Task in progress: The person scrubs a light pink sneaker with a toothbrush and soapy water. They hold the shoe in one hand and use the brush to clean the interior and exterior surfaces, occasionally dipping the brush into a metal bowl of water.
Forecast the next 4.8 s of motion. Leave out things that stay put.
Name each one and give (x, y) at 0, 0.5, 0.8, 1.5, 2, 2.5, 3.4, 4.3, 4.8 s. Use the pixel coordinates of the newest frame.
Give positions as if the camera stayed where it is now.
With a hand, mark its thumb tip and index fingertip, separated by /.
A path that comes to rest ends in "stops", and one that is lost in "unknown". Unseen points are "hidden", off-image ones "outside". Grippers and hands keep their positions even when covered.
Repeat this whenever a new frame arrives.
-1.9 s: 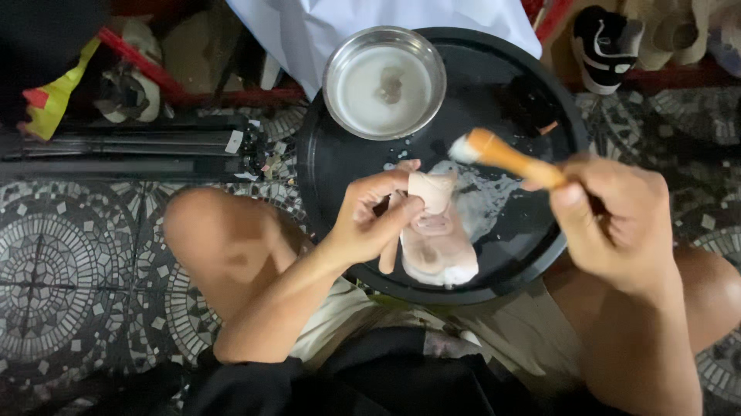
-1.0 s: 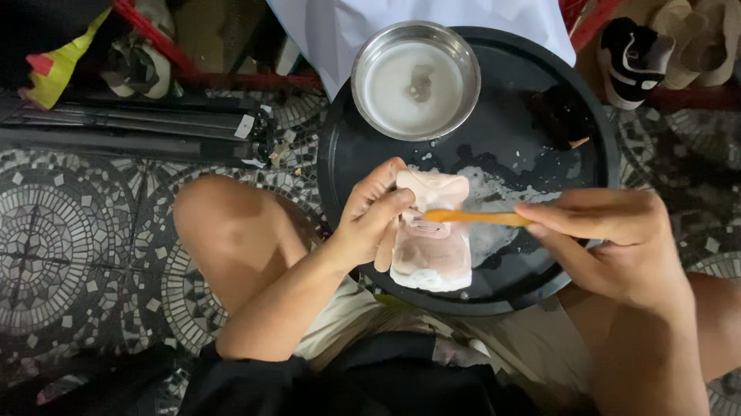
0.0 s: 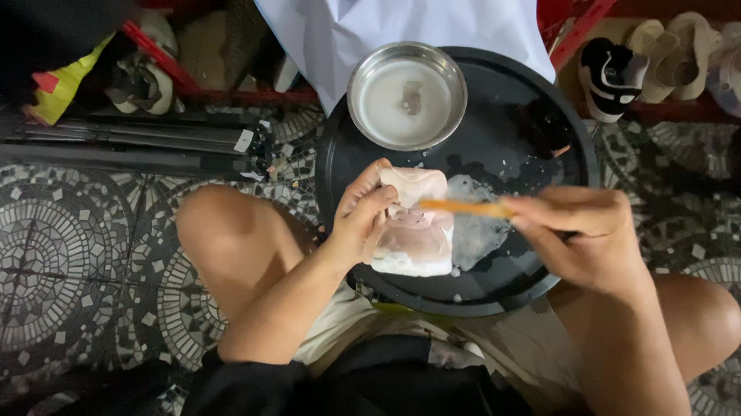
light pink sneaker: (413, 226) (412, 219) (416, 219) (430, 231) (414, 235) (414, 239) (442, 259) (437, 249) (441, 234)
wooden toothbrush: (484, 209) (487, 197) (491, 188) (472, 203) (509, 197) (486, 213) (490, 214) (524, 200) (502, 209)
left hand: (389, 189)/(394, 171) (388, 188)/(389, 169) (390, 187)/(396, 180) (404, 197)/(404, 200) (388, 199)/(385, 201) (391, 202)/(393, 199) (418, 220)/(418, 223) (409, 214)/(408, 217) (412, 204)/(410, 210)
right hand: (515, 226)/(507, 206) (515, 216)/(510, 195) (517, 208)/(512, 187) (505, 215)/(494, 196) (541, 208)/(531, 190) (512, 224)/(501, 206) (524, 221)/(510, 205) (556, 215)/(546, 192) (536, 217)/(521, 199)

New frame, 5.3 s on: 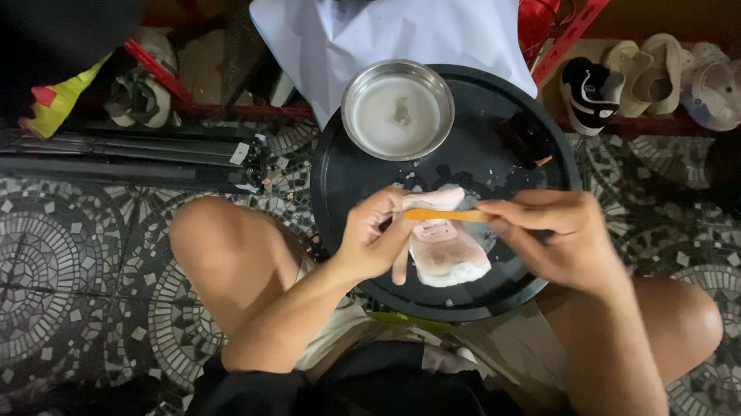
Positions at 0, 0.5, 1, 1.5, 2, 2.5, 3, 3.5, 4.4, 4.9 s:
light pink sneaker: (442, 240) (446, 233) (437, 232) (445, 236) (452, 245) (456, 254) (457, 253) (457, 263) (465, 231) (452, 175)
wooden toothbrush: (465, 215) (467, 209) (488, 205) (481, 216) (468, 229) (471, 235) (481, 235) (472, 243) (480, 208) (691, 130)
left hand: (414, 216)/(424, 213) (418, 214)/(425, 215) (405, 211)/(406, 218) (414, 214)/(425, 213) (424, 220)/(430, 208) (421, 227)/(430, 214) (420, 225)/(424, 239) (422, 231)/(435, 227) (425, 208)/(452, 211) (434, 126)/(432, 147)
right hand: (492, 226)/(478, 207) (496, 217)/(482, 200) (509, 213)/(499, 201) (508, 227)/(495, 207) (495, 232)/(481, 217) (499, 237)/(487, 223) (509, 240)/(497, 223) (499, 249)/(487, 232) (514, 220)/(505, 200) (683, 164)/(662, 131)

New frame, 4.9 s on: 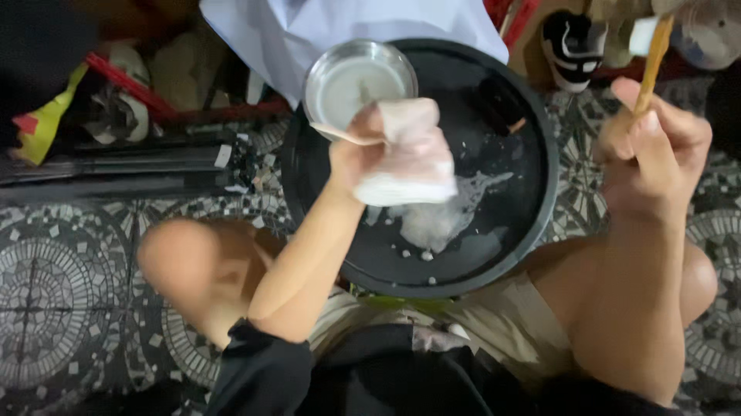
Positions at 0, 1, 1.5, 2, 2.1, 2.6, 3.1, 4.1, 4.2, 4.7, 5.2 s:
light pink sneaker: (403, 156) (334, 236) (411, 202) (406, 208) (401, 206) (414, 227) (407, 215) (399, 214) (401, 217) (388, 216) (398, 225)
wooden toothbrush: (651, 75) (555, 90) (432, 180) (422, 179) (436, 174) (432, 176) (441, 179) (443, 183) (427, 188) (430, 189) (447, 180)
left hand: (374, 108)/(380, 129) (298, 220)/(304, 190) (371, 174)/(384, 172) (357, 184)/(369, 188) (352, 178)/(366, 184) (373, 188)/(382, 197) (363, 182)/(365, 193) (358, 183)/(362, 192) (362, 181)/(366, 192) (349, 181)/(358, 188) (360, 186)/(363, 197)
right hand: (645, 113)/(623, 80) (567, 120)/(547, 84) (461, 183)/(455, 169) (453, 182)/(441, 166) (467, 181)/(458, 164) (465, 180)/(455, 164) (473, 186)/(463, 169) (470, 189)/(458, 173) (451, 195)/(440, 179) (455, 194)/(448, 191) (471, 186)/(461, 171)

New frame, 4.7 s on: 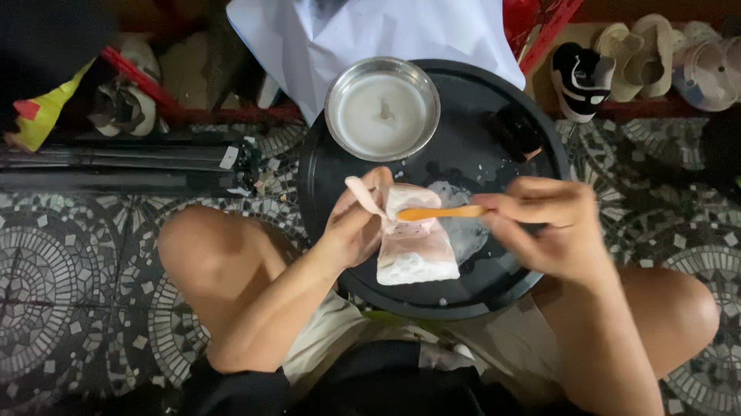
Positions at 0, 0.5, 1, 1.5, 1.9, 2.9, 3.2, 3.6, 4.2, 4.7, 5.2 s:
light pink sneaker: (413, 237) (421, 246) (418, 242) (429, 234) (437, 233) (427, 219) (417, 219) (414, 191) (454, 198) (457, 181) (385, 169)
wooden toothbrush: (456, 211) (472, 204) (471, 204) (466, 219) (462, 218) (466, 245) (547, 186) (546, 118) (532, 119) (570, 125) (521, 112)
left hand: (378, 199)/(384, 206) (386, 204)/(387, 215) (377, 205)/(385, 215) (387, 197)/(381, 213) (399, 206)/(391, 220) (392, 211)/(393, 218) (376, 196)/(386, 186) (365, 180)/(373, 181) (383, 197)/(344, 159) (394, 217)/(391, 197) (348, 177)/(360, 196)
right hand: (482, 219)/(475, 215) (496, 211)/(487, 196) (496, 211)/(485, 196) (492, 222)/(479, 204) (492, 223)/(479, 207) (499, 248)/(481, 233) (576, 200)/(576, 168) (484, 203)/(504, 183) (482, 199)/(505, 176) (456, 208)/(497, 162) (484, 177)/(494, 155)

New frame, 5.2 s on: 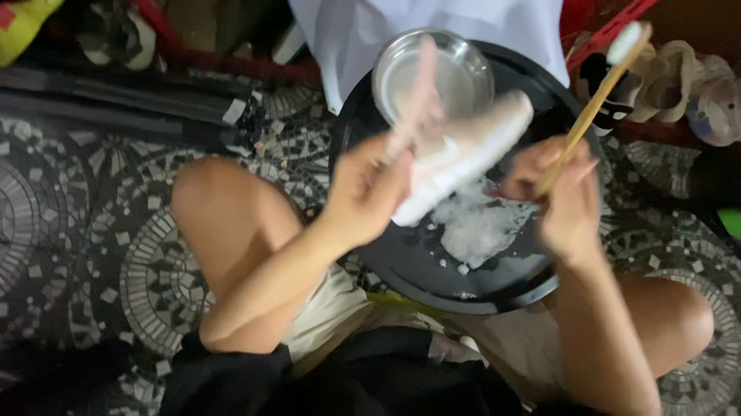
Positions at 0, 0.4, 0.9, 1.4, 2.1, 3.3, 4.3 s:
light pink sneaker: (452, 150) (352, 89) (407, 156) (466, 205) (492, 230) (492, 235) (495, 246)
wooden toothbrush: (591, 113) (469, 97) (490, 81) (540, 171) (517, 213) (543, 208) (516, 220)
left hand: (409, 152)/(417, 175) (359, 113)/(342, 98) (381, 141)/(361, 175) (446, 177)/(438, 181) (459, 196)/(475, 192) (455, 198)/(474, 199) (448, 204)/(469, 204)
right hand: (536, 174)/(546, 154) (491, 111)/(477, 97) (509, 108)/(505, 87) (563, 186)/(567, 165) (544, 220)/(545, 204) (575, 217)/(578, 199) (556, 223)/(552, 212)

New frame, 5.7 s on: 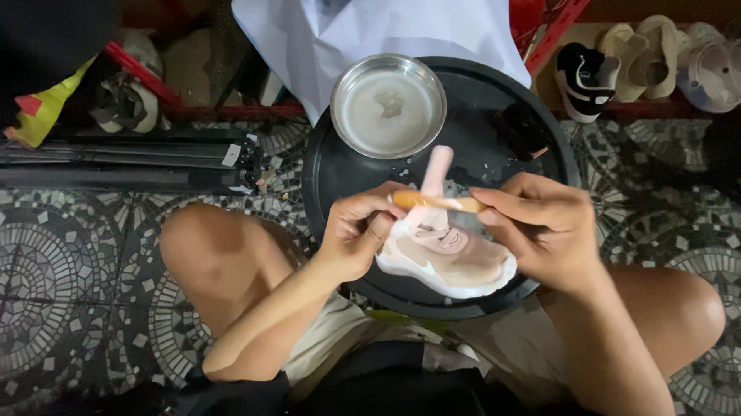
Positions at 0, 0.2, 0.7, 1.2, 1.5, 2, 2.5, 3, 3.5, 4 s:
light pink sneaker: (443, 251) (436, 243) (416, 231) (412, 256) (405, 271) (403, 281) (402, 285) (397, 283) (394, 285) (393, 288)
wooden toothbrush: (452, 203) (442, 182) (463, 205) (473, 201) (470, 213) (457, 224) (456, 228) (453, 224) (455, 226) (458, 219)
left hand: (390, 219)/(406, 217) (410, 214)/(415, 207) (399, 212)/(390, 212) (394, 219)/(403, 211) (388, 229)/(407, 214) (387, 232)/(403, 215) (386, 229)/(408, 212) (381, 233)/(401, 208) stops
right hand: (482, 214)/(477, 193) (471, 199)/(467, 182) (490, 211)/(487, 196) (499, 201)/(498, 188) (496, 212)/(493, 198) (487, 224)/(477, 213) (491, 221)/(475, 219) (484, 219)/(469, 212) stops

